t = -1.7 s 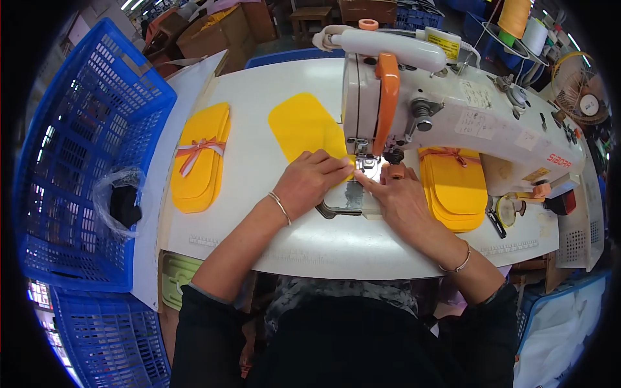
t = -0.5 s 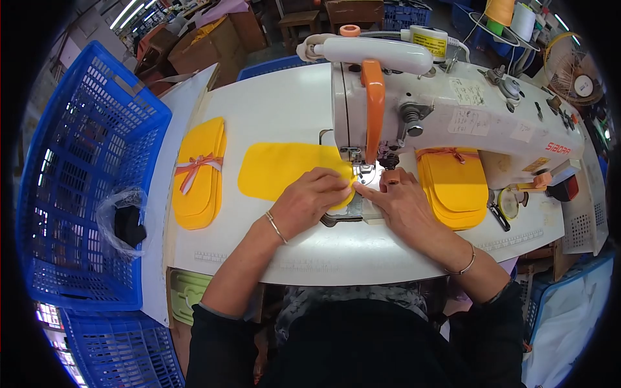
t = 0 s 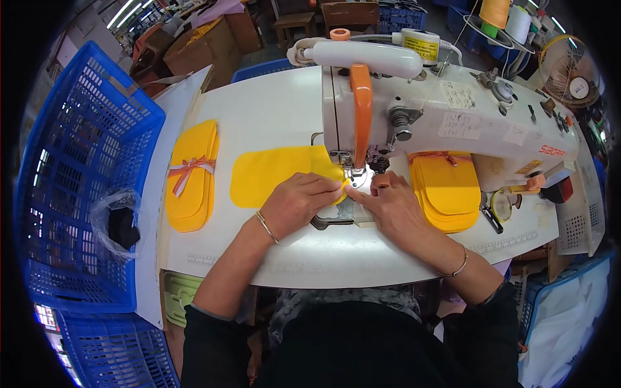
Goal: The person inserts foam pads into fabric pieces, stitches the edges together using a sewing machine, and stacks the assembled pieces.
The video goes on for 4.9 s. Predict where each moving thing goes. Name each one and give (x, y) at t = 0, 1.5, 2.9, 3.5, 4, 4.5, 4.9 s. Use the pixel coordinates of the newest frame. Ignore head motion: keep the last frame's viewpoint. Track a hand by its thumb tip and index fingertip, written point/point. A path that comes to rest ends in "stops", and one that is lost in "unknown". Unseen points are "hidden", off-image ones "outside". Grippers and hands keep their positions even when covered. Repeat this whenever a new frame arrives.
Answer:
yellow fabric pouch: (287, 175) (320, 218) (317, 213) (315, 216) (329, 223) (322, 222) (312, 213)
left hand: (325, 203)/(339, 191) (325, 195)/(339, 181) (306, 272)/(307, 263) (291, 254)/(294, 255) (315, 269)/(313, 267) (291, 259)/(301, 249) (293, 254)/(289, 239)
right hand: (372, 202)/(346, 188) (371, 206)/(351, 191) (340, 267)/(345, 259) (544, 265)/(552, 259) (560, 316)/(560, 319) (574, 312)/(578, 312) (383, 285)/(385, 277)

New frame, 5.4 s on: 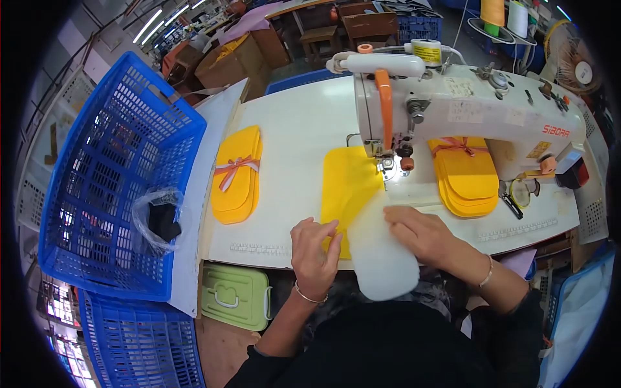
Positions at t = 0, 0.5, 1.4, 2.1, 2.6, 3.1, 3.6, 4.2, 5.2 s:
yellow fabric pouch: (347, 192) (362, 200) (357, 194) (355, 180) (354, 158) (352, 145) (352, 143) (330, 147) (329, 160)
white foam pad: (382, 247) (362, 268) hidden hidden hidden hidden hidden hidden hidden
left hand: (330, 233)/(324, 215) (342, 253)/(311, 209) (347, 209)/(346, 177) (367, 222)/(372, 202) (370, 206)/(374, 186) (358, 196)/(372, 185) (350, 194)/(372, 186) (357, 186)/(373, 171) (352, 197)/(371, 188)
right hand: (398, 239)/(395, 231) (391, 240)/(380, 231) (383, 265)/(381, 241) (403, 248)/(379, 234) (404, 216)/(384, 205) (400, 199)/(382, 187) (401, 198)/(380, 187) stops

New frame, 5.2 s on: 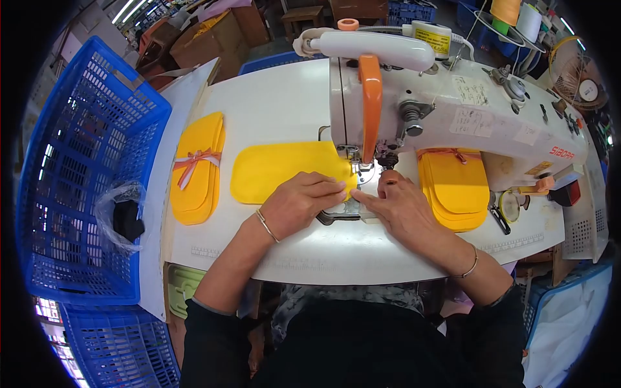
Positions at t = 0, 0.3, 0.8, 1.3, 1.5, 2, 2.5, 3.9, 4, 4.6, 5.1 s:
yellow fabric pouch: (291, 171) (290, 169) (286, 182) (298, 199) (300, 198) (284, 121) (290, 123) (282, 71) stops
yellow fabric piece: hidden hidden hidden hidden hidden hidden hidden (448, 178) (447, 174) (447, 221) (337, 233)
left hand: (322, 203)/(344, 194) (324, 197)/(345, 185) (331, 194)/(347, 176) (342, 207)/(336, 175) (333, 210)/(324, 179) (311, 133)/(309, 122) (309, 148)/(309, 130) (337, 227)/(346, 204) (354, 240)/(366, 218) (436, 218)/(443, 201) (266, 261)/(275, 249)
right hand: (382, 206)/(357, 193) (372, 206)/(354, 190) (374, 206)/(358, 193) (374, 209)/(363, 195) (374, 208)/(366, 197) (373, 208)/(369, 199) (371, 241)/(373, 234) (468, 215)/(480, 211) (460, 210)/(472, 206) (420, 284)/(429, 274) (316, 305)/(315, 277)

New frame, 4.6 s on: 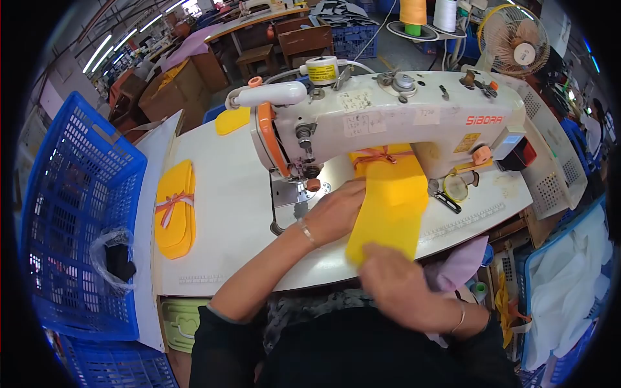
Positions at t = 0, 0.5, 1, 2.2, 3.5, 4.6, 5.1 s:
yellow fabric piece: (388, 213) (296, 244) (251, 229) (255, 243) (274, 240) (287, 241) (288, 240)
yellow fabric piece: hidden (159, 213) (163, 214) (164, 212) (222, 261) (264, 238) (267, 235)
left hand: (371, 212)/(375, 196) (238, 273)/(244, 262) (172, 218)/(174, 210) (173, 208)/(173, 204) (213, 227)/(203, 217) (263, 218)/(252, 193) (268, 217)/(252, 183)
right hand: (367, 268)/(370, 257) (285, 305)/(279, 280) (235, 271)/(233, 254) (201, 214)/(195, 208) (298, 291)/(288, 265) (302, 273)/(289, 258) (307, 273)/(294, 258)

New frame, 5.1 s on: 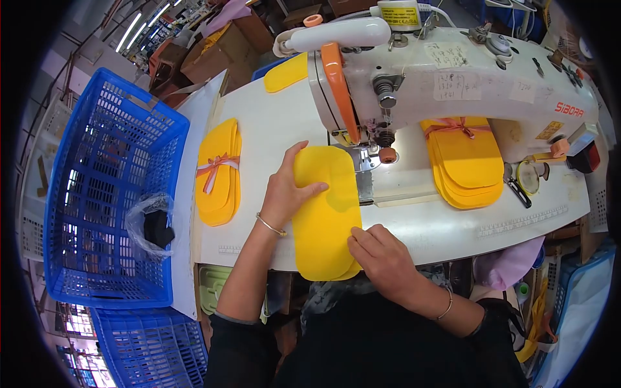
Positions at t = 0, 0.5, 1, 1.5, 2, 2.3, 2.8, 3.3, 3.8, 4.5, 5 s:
yellow fabric piece: (343, 213) (344, 214) (343, 215) (337, 219) (338, 215) (339, 197) (340, 198) (340, 198) (339, 198) (340, 190) (332, 157)
yellow fabric piece: (324, 213) (325, 213) (325, 214) (331, 217) (331, 213) (334, 198) (337, 200) (338, 200) (337, 199) (336, 190) (328, 156)
left hand: (324, 187)/(306, 146) (324, 186)/(304, 143) (325, 184)/(329, 150) (344, 182)/(353, 157) (348, 177)/(353, 154) (347, 232)/(355, 217) (359, 266)/(359, 247) (355, 262)/(354, 247) (353, 259)/(361, 249) (361, 207)/(365, 183) (359, 192)/(366, 173)
right hand: (363, 257)/(351, 239) (363, 257)/(351, 240) (361, 257)/(352, 242) (366, 263)/(353, 245) (370, 255)/(357, 237) (390, 251)/(374, 239) (391, 257)/(376, 244) (391, 262)/(375, 252) (388, 268)/(372, 255) (393, 259)/(370, 239) (389, 219)/(368, 204)

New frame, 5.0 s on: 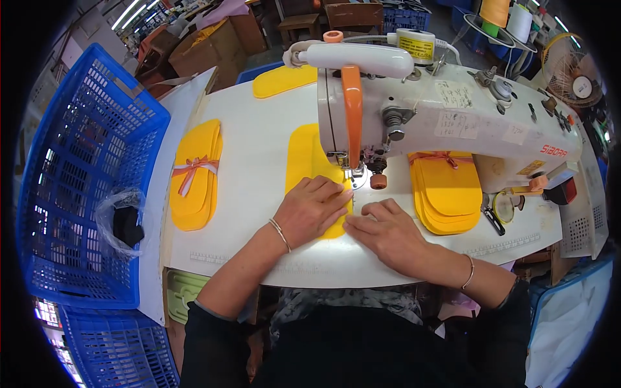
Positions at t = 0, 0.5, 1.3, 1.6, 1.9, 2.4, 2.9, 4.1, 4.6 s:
yellow fabric piece: (314, 173) (314, 163) (305, 144) (292, 152) (285, 164) (284, 177) (286, 173) (293, 206) (307, 218)
yellow fabric piece: (313, 173) (313, 163) (304, 144) (291, 152) (284, 164) (283, 177) (285, 173) (292, 206) (306, 218)
left hand: (341, 212)/(350, 193) (330, 213)/(337, 203) (328, 195)/(338, 183) (328, 196)/(339, 182) (330, 197)/(340, 183) (332, 200)/(341, 187) (324, 204)/(335, 196) (329, 199)/(339, 185) (335, 200)/(342, 182)
right hand: (369, 240)/(349, 224) (374, 216)/(347, 205) (374, 198)/(342, 184) (375, 199)/(351, 184) (376, 199)/(351, 185) (377, 202)/(354, 187) (375, 205)/(350, 189) (375, 200)/(349, 186) (376, 209)/(346, 195)

